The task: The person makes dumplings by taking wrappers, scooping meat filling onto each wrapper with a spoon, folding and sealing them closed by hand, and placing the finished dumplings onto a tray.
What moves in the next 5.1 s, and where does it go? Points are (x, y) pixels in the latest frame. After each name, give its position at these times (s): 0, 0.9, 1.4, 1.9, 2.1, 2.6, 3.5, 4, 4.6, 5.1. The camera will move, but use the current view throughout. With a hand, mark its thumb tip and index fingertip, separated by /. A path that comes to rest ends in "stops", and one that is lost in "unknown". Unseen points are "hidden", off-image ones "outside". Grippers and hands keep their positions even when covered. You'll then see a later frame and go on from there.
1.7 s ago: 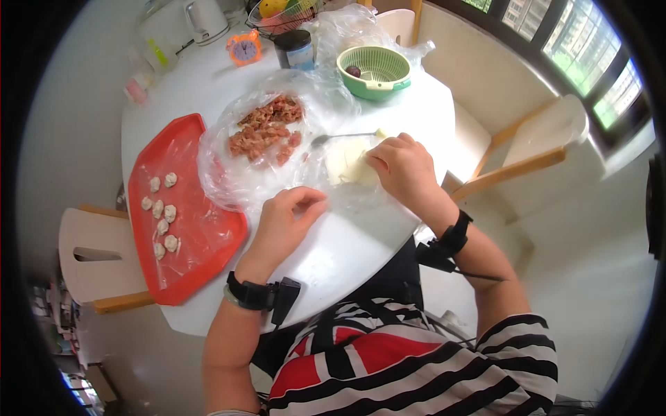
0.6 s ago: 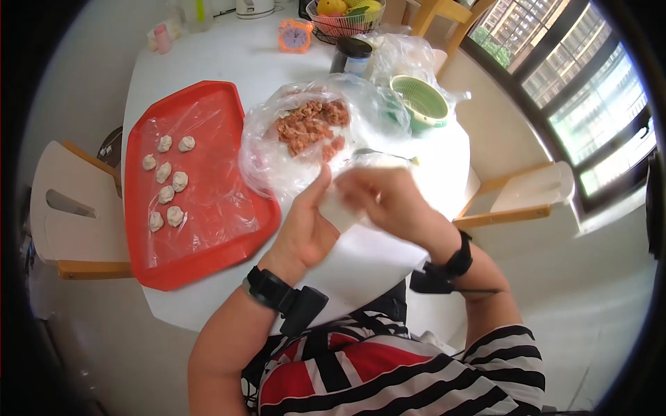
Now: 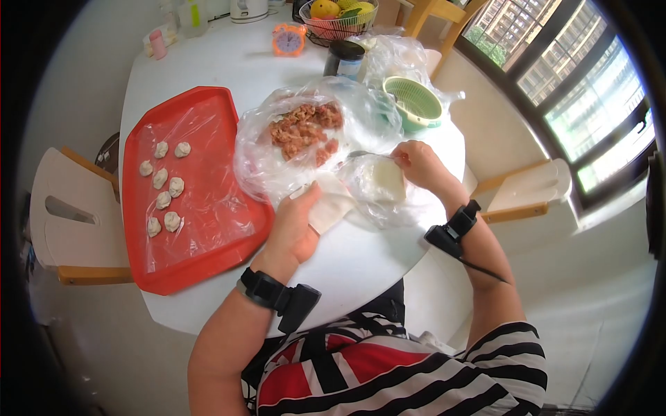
metal spoon: (377, 155) (352, 150) (357, 137) (358, 139) (349, 165) (365, 145) (362, 119) (355, 131) (353, 140) (360, 136)
dumpling wrapper: (329, 206) (325, 200) (324, 199) (314, 192) stops
portion of meat filling: hidden hidden (334, 134) (327, 132) (314, 168) (312, 190) (316, 190) (314, 189) stops
left hand: (319, 182)/(333, 178) (311, 178)/(328, 173) (310, 176)/(327, 173) (298, 169)/(319, 160) (291, 167)/(314, 157) (300, 172)/(319, 166) (310, 173)/(325, 165) (308, 172)/(325, 164) unknown
right hand: (399, 157)/(399, 156) (371, 146)/(379, 143) (370, 134)/(374, 134) (377, 144)/(381, 140) (374, 174)/(374, 167) (384, 148)/(382, 144) (383, 127)/(378, 120) (380, 141)/(368, 132) (374, 140)/(368, 138) (385, 137)/(378, 135)

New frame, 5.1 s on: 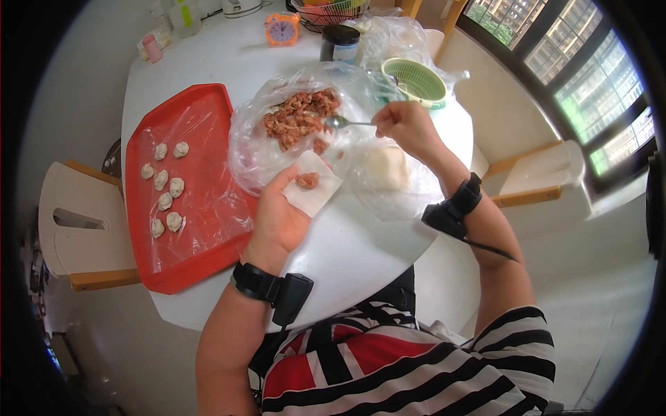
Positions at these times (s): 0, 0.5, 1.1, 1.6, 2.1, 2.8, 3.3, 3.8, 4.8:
metal spoon: (358, 123) (359, 124) (347, 136) (339, 155) (339, 162) (360, 139) stops
dumpling wrapper: (311, 183) (310, 183) (309, 182) (308, 184) (308, 183) (313, 181) (317, 182) (322, 191) (330, 163)
portion of meat filling: (307, 181) (306, 180) (305, 179) (307, 177) (307, 181) (311, 178) (315, 179) (323, 185) (331, 160)
right hand: (384, 122)/(377, 120) (378, 124)/(375, 120) (365, 135)/(361, 134) (372, 156)/(366, 153) (387, 164)/(371, 162) (373, 163)/(367, 150) (353, 185)/(346, 180) (346, 177)/(338, 170) (355, 150)/(357, 145)

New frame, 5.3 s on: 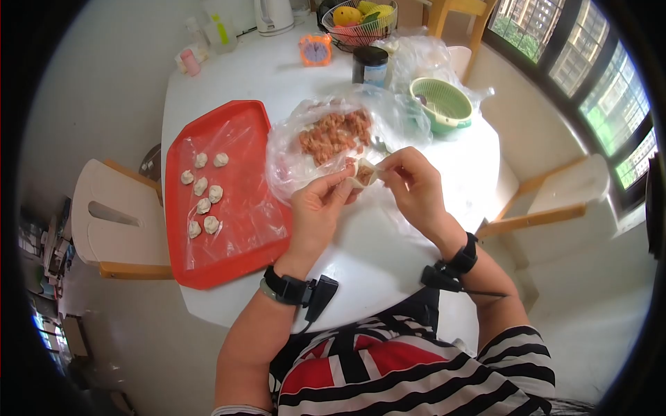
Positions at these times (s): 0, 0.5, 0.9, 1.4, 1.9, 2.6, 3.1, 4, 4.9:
dumpling wrapper: (363, 173) (362, 191) (360, 194) (375, 181) (365, 193) (375, 191) (355, 186) hidden (362, 194)
left hand: (350, 180)/(352, 169) (361, 193)/(351, 174) (355, 193)/(345, 164) (343, 177)/(333, 148) (357, 185)/(364, 181) (357, 201)/(364, 191) (351, 185)/(352, 183) (343, 190)/(349, 188) (355, 187)/(365, 177)
right hand: (386, 170)/(386, 166) (378, 189)/(374, 182) (372, 201)/(363, 187) (388, 178)/(392, 172) (372, 189)/(377, 177) (379, 188)/(381, 176) (368, 192)/(368, 186) (369, 184)/(370, 177) (380, 199)/(374, 194)

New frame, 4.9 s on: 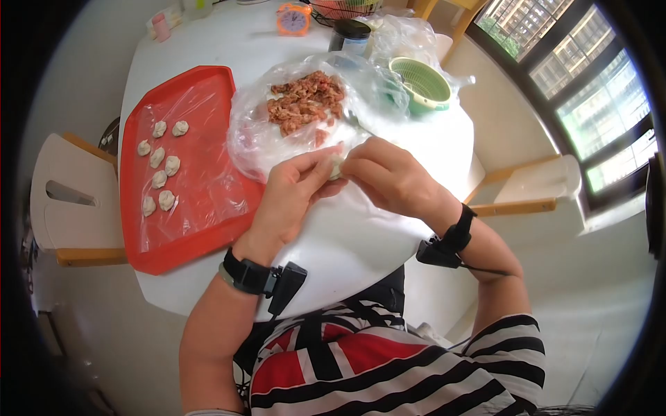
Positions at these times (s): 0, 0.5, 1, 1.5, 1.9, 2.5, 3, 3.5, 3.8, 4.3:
dumpling wrapper: (336, 166) (333, 167) (332, 159) (320, 150) (288, 132) (293, 130) stops
left hand: (329, 158)/(339, 148) (336, 162)/(340, 145) (328, 155)/(331, 134) (318, 151)/(319, 131) (275, 126)/(285, 111) (284, 132)/(287, 114) (290, 138)/(291, 117) (294, 140)/(294, 118) (294, 143)/(293, 118) (289, 140)/(289, 119)
right hand: (357, 173)/(351, 166) (348, 167)/(351, 154) (349, 163)/(347, 145) (343, 153)/(350, 148) (306, 125)/(308, 113) (312, 136)/(307, 125) (309, 139)/(312, 133) (311, 133)/(311, 132) (312, 131)/(316, 128) (306, 131)/(312, 136)

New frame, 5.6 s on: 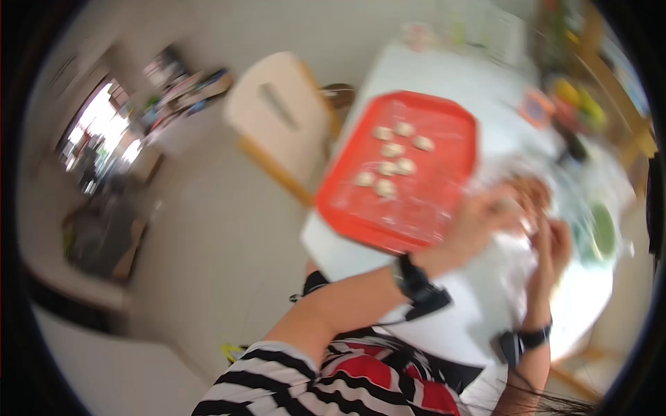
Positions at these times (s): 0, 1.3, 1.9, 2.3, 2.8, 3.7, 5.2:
dumpling wrapper: (505, 211) (396, 175) (406, 183) (412, 188) stops
dumpling wrapper: hidden hidden hidden hidden hidden (553, 280) (522, 248)
left hand: (518, 213)/(520, 196) (403, 175)/(407, 164) (470, 170)/(475, 165) (527, 226)/(529, 224) (524, 230)/(529, 223) (522, 239)/(527, 233) (503, 204)/(539, 243)
right hand: (543, 223)/(540, 223) (571, 285)/(569, 285) (557, 282)/(560, 266) (557, 280)/(559, 274) (556, 277)/(561, 272) (562, 283)/(565, 281) (518, 270)/(521, 257)

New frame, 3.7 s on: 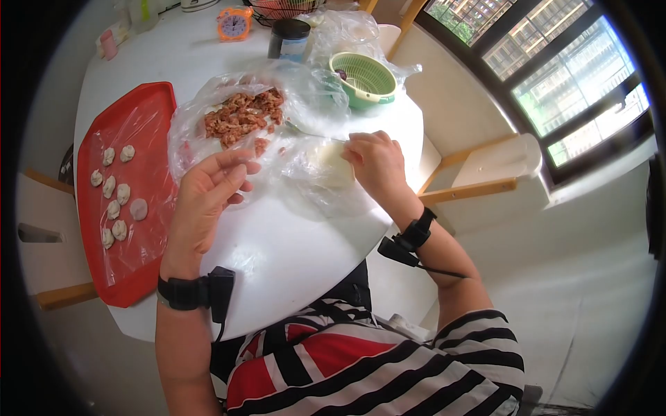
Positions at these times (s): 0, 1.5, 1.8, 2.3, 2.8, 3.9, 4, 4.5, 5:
metal spoon: (317, 135) (317, 135) (317, 135) (317, 135) (317, 135) (317, 135) (317, 135) (325, 126) (300, 113)
dumpling wrapper: (335, 158) (250, 174) (252, 173) (252, 175) (260, 185) (239, 170) (251, 183) (254, 187) (256, 188)
dumpling wrapper: hidden (259, 171) (260, 171) (260, 172) (267, 177) (332, 166) stops
left hand: (243, 167)/(249, 154) (198, 153)/(270, 151) (195, 152)/(273, 153) (198, 150)/(273, 149) (233, 154)/(278, 153) (221, 156)/(233, 142) (244, 167)/(253, 152) (248, 167)/(262, 159) (245, 165)/(264, 163)
right hand: (349, 153)/(350, 149) (265, 198)/(256, 184) (262, 201)/(257, 180) (268, 196)/(255, 168) (272, 192)/(263, 163) (355, 143)/(356, 139) (351, 141)/(356, 137) (353, 121)/(358, 124) (320, 118)/(319, 116)

